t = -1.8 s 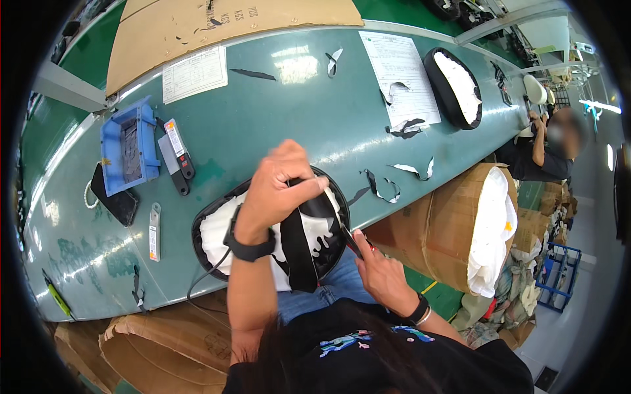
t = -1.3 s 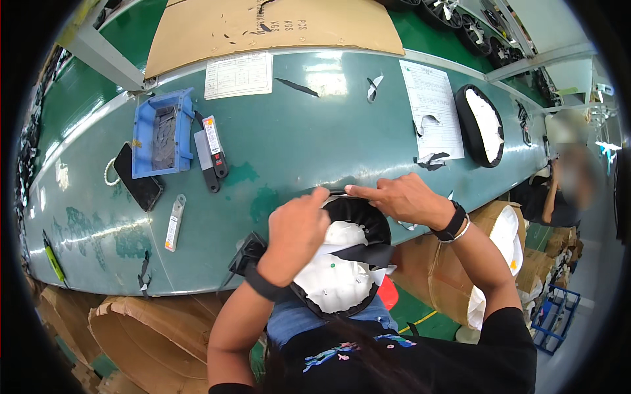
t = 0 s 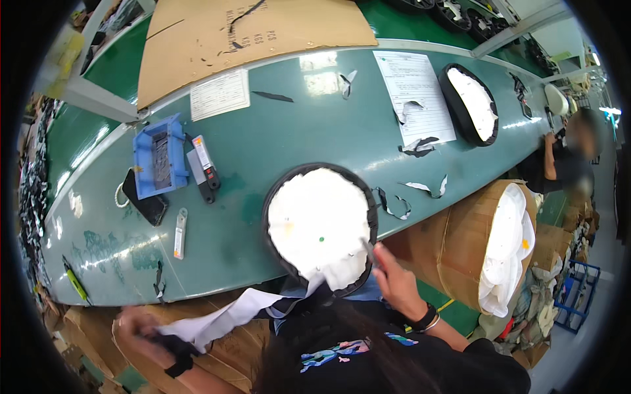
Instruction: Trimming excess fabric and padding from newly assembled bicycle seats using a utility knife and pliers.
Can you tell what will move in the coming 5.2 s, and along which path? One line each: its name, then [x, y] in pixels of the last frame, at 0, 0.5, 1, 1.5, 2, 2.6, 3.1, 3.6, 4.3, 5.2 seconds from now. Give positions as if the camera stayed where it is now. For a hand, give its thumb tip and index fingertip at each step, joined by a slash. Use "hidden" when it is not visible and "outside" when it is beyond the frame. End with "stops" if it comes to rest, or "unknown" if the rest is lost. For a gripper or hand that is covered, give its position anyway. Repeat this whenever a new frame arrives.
red utility knife: [372, 254] [360, 133] [402, 8] [422, 67] [400, 226] [360, 224] [373, 234] [381, 239] [368, 229] [360, 199]
black bicycle seat with white base: [319, 229] [233, 247] hidden hidden hidden hidden hidden hidden hidden hidden
black bicycle seat with white base: [409, 3] [409, 3] outside [403, 27] [311, 243] [302, 263] [300, 261] [299, 263] [288, 246] [303, 257]
left hand: [143, 321]/[153, 328] [224, 287]/[229, 277] [208, 359]/[216, 356] [226, 252]/[224, 250] [259, 240]/[253, 233] [330, 230]/[321, 237] [325, 237]/[318, 239] [324, 242]/[310, 245] [340, 215]/[338, 211] [279, 223]/[269, 229]
right hand: [375, 273]/[381, 243] [343, 153]/[347, 122] [391, 7]/[395, 6] [412, 69]/[410, 68] [388, 237]/[388, 228] [370, 238]/[360, 216] [384, 244]/[359, 226] [386, 249]/[366, 227] [377, 248]/[370, 220] [375, 208]/[352, 194]

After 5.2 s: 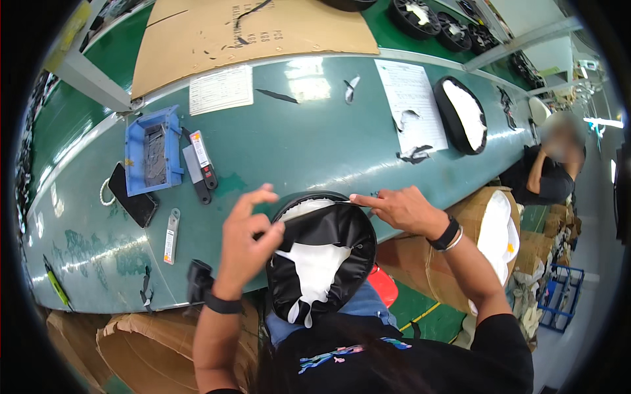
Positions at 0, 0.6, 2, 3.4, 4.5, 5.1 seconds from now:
red utility knife: [361, 202] [362, 222] [363, 214] [362, 217] [379, 258] [352, 202]
black bicycle seat with white base: [319, 258] [314, 251] [310, 239] [310, 257] stops
black and white fabric strip: hidden hidden hidden hidden [354, 246] [330, 226]
left hand: [284, 225]/[272, 231] [311, 204]/[296, 212] [316, 192]/[300, 198] [346, 238]/[336, 239] [364, 230]/[347, 234] [319, 216]/[316, 206]
right hand: [375, 210]/[353, 196] [373, 246]/[358, 216] [377, 238]/[361, 207] [376, 227]/[359, 206] [380, 279]/[386, 250] [371, 212]/[347, 196]

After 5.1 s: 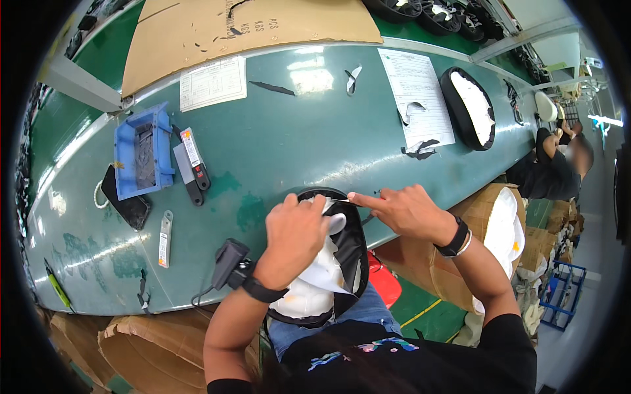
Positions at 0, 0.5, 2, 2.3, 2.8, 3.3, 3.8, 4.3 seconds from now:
red utility knife: [357, 201] [371, 254] [399, 32] [396, 170] [367, 224] [356, 221] [360, 218] [377, 233]
black bicycle seat with white base: [315, 258] [311, 241] hidden hidden hidden hidden hidden hidden
black bicycle seat with white base: [394, 7] [394, 7] outside [368, 96] [303, 275] [289, 273] [279, 272] [289, 275]
black and white fabric strip: [333, 227] [283, 238] hidden hidden hidden hidden hidden hidden
left hand: [321, 217]/[319, 205] [231, 232]/[228, 226] [194, 284]/[199, 276] [274, 199]/[264, 188] [260, 276]/[241, 264] [311, 224]/[306, 226] [307, 225]/[303, 227] [318, 241]/[299, 248]
right hand: [377, 212]/[352, 195] [373, 282]/[374, 250] [388, 32]/[389, 31] [389, 188]/[385, 175] [361, 235]/[363, 217] [358, 238]/[353, 211] [374, 230]/[340, 214] [387, 244]/[359, 225]

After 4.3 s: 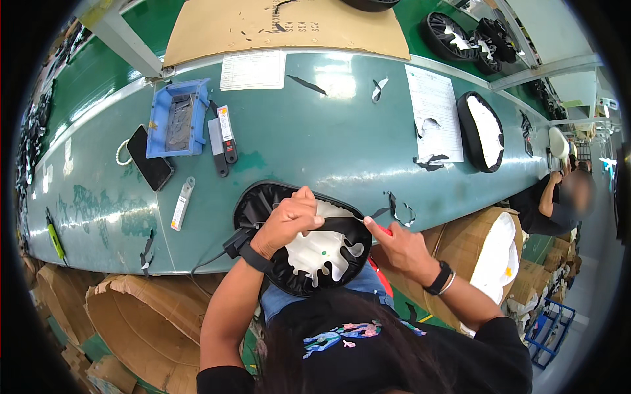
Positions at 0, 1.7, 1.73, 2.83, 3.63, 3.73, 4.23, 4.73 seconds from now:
red utility knife: [380, 229] [364, 226] [363, 230] [373, 225] [366, 211] [362, 211] stops
black bicycle seat with white base: [304, 237] [292, 188] [294, 183] [334, 177] [315, 194] [306, 199] [293, 193] [295, 201]
left hand: [327, 224]/[309, 229] [349, 210]/[337, 208] [350, 209]/[335, 208] [328, 199]/[308, 200] [331, 215]/[322, 216] [327, 212]/[317, 215] [326, 223]/[314, 234] [351, 258]/[337, 272]
right hand: [387, 240]/[365, 218] [362, 242]/[366, 210] [361, 246]/[367, 215] [381, 250]/[373, 218] [379, 233]/[362, 204] [377, 232]/[360, 203] [373, 231]/[350, 203] [374, 232]/[362, 203]

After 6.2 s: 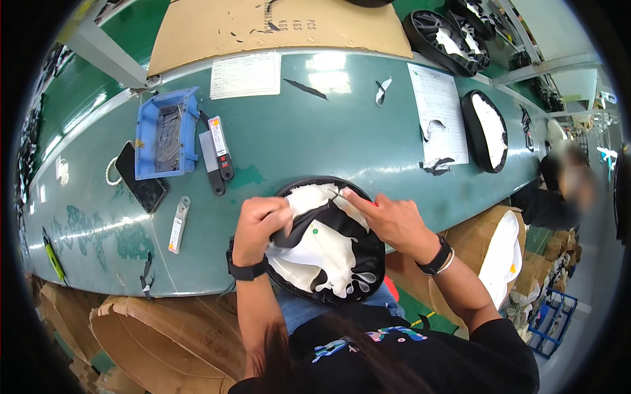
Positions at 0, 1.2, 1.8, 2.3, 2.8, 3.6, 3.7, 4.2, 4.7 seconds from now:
red utility knife: [353, 202] [372, 219] [396, 245] [389, 257] [382, 202] [383, 257] [385, 269] [382, 215] [446, 70]
black bicycle seat with white base: [323, 241] [323, 250] [331, 249] [325, 251] [341, 251] [336, 228] [339, 231] [304, 247] hidden
black bicycle seat with white base: [441, 42] [441, 42] [441, 42] [441, 42] [441, 42] [441, 42] [441, 42] [441, 42] [451, 54]
black and white fabric strip: [299, 227] [264, 246] [272, 251] [258, 225] [332, 227] [318, 221] [287, 227] [247, 274] hidden
left hand: [285, 210]/[279, 226] [349, 232]/[338, 238] [353, 261]/[338, 268] [372, 221]/[355, 224] [335, 217]/[336, 216] [300, 202]/[274, 207] [253, 208]/[245, 213] [247, 267]/[245, 265] [253, 336]/[253, 336]
right hand: [370, 216]/[353, 190] [384, 233]/[362, 212] [400, 261]/[394, 236] [386, 277]/[393, 247] [398, 213]/[379, 194] [381, 279]/[392, 245] [377, 292]/[389, 259] [376, 221]/[390, 194] [439, 63]/[442, 62]

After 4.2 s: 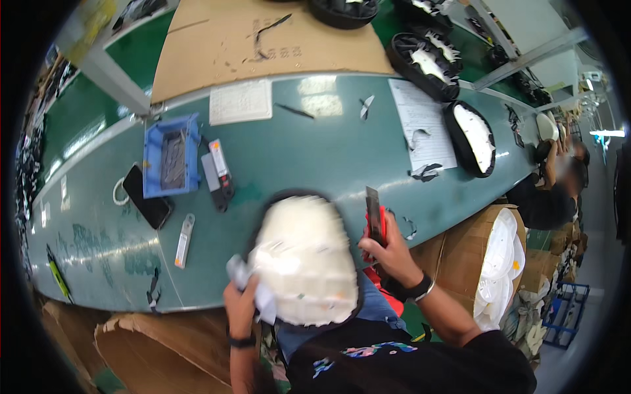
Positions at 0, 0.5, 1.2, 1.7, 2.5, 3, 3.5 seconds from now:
red utility knife: [375, 223] [427, 81] [375, 234] [370, 235] [376, 247] [380, 256] [372, 240]
black bicycle seat with white base: [424, 66] [430, 65] [336, 248] [324, 275] [316, 275] [310, 271] [305, 263]
left hand: [250, 281]/[248, 280] [260, 352]/[259, 352] [281, 262]/[266, 253] [330, 246]/[324, 255] [343, 253]/[332, 250] [360, 270]/[340, 265] [343, 239]/[333, 238]
right hand: [369, 228]/[380, 202] [419, 75]/[423, 74] [373, 239]/[374, 226] [372, 251]/[370, 226] [389, 261]/[363, 240] [386, 269]/[373, 245] [380, 256]/[368, 232]

